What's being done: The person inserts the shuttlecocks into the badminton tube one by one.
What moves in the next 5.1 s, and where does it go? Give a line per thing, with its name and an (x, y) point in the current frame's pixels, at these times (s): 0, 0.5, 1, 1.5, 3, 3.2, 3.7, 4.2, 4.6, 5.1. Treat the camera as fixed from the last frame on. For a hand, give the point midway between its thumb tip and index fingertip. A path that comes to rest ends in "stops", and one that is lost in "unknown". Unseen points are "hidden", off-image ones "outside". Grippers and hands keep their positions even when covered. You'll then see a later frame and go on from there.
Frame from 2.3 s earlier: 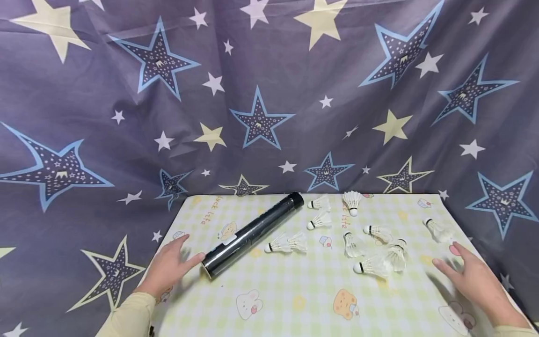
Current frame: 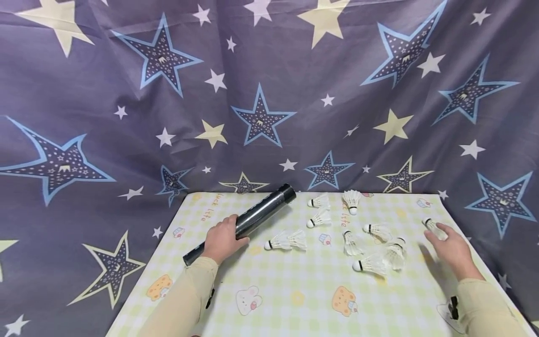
black badminton tube: (242, 226) (240, 230) (235, 239) (237, 236) (255, 244) (255, 245) (259, 243) (262, 247) (257, 243) (242, 237)
white shuttlecock: (435, 228) (432, 228) (424, 221) (406, 217) (324, 232) (323, 233) hidden hidden hidden hidden
left hand: (237, 227) (234, 232) (227, 238) (229, 236) (246, 245) (246, 245) (250, 244) (253, 246) (249, 244) (236, 237)
right hand: (426, 225) (426, 223) (425, 219) (405, 212) (320, 233) (319, 237) (310, 240) (305, 250) (322, 238) (340, 240)

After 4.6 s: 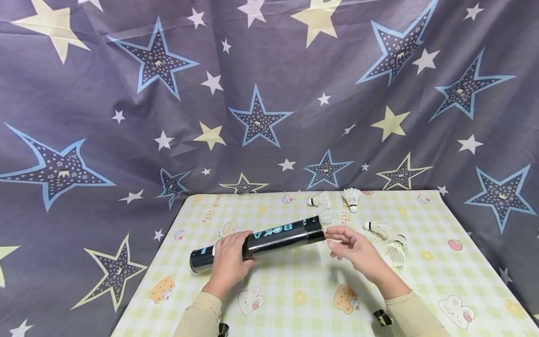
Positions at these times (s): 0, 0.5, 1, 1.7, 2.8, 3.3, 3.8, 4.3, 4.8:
black badminton tube: (257, 243) (242, 237) (237, 240) (239, 240) (258, 247) (257, 245) (257, 243) (259, 245) (243, 239)
white shuttlecock: (297, 240) (297, 240) (297, 240) (315, 241) (326, 233) (326, 229) hidden hidden hidden
left hand: (249, 244) (236, 237) (232, 238) (233, 240) (250, 247) (249, 246) (249, 244) (251, 245) (237, 239)
right hand: (321, 237) (340, 239) (297, 244) (316, 236) (319, 234) (320, 238) (310, 245) (306, 253) (311, 235)

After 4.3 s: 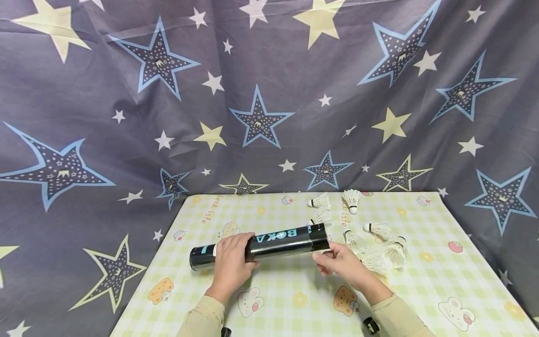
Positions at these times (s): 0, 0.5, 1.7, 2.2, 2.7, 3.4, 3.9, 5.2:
black badminton tube: (259, 246) (243, 240) (244, 243) (255, 247) (259, 247) (261, 250) (260, 254) (253, 256)
white shuttlecock: (279, 243) (279, 243) (307, 245) (330, 229) (327, 228) hidden hidden hidden
left hand: (251, 246) (237, 240) (237, 243) (248, 246) (252, 247) (258, 249) (264, 251) (258, 253)
right hand: (306, 254) (311, 236) (308, 237) (333, 225) (322, 231) (310, 241) (310, 245) (365, 252)

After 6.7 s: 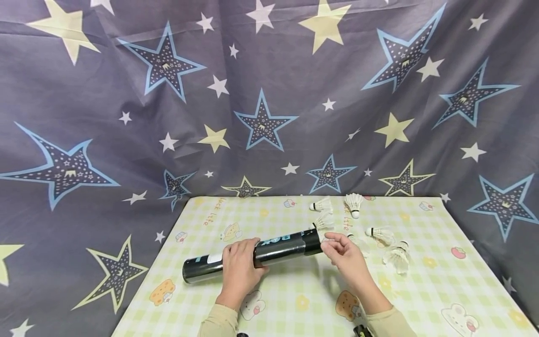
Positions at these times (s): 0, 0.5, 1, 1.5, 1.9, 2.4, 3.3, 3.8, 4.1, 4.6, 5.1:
white shuttlecock: (397, 261) (397, 261) (397, 261) (397, 261) (397, 261) (392, 252) (329, 247) (329, 245) (328, 244) (328, 247) hidden
right hand: (315, 239) (307, 249) (299, 258) (330, 249) (384, 244) (382, 247) (323, 245) (320, 247) (317, 254) (302, 264) (339, 244)

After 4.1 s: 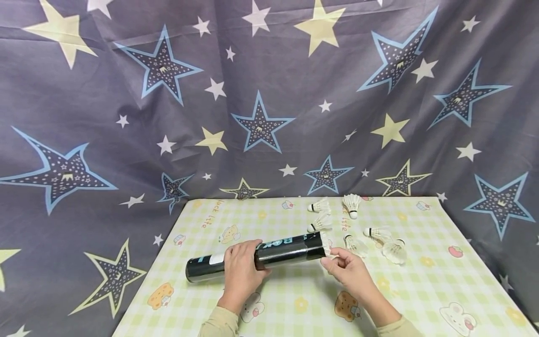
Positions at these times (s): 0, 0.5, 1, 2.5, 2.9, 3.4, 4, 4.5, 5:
white shuttlecock: (394, 249) (394, 249) (394, 249) (389, 239) (337, 253) (327, 248) hidden hidden hidden
right hand: (315, 254) (301, 265) (337, 245) (392, 239) (339, 250) (320, 256) (311, 270) (308, 273) (343, 246)

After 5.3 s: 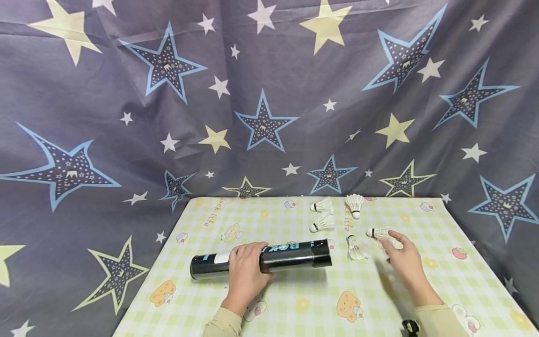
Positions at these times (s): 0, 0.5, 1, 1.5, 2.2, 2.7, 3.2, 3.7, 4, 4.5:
white shuttlecock: (380, 235) (378, 234) (358, 239) (332, 251) hidden hidden hidden hidden hidden hidden
right hand: (377, 233) (376, 230) (359, 235) (324, 254) (318, 261) (307, 265) (311, 265) (340, 250) (348, 245) (349, 244)

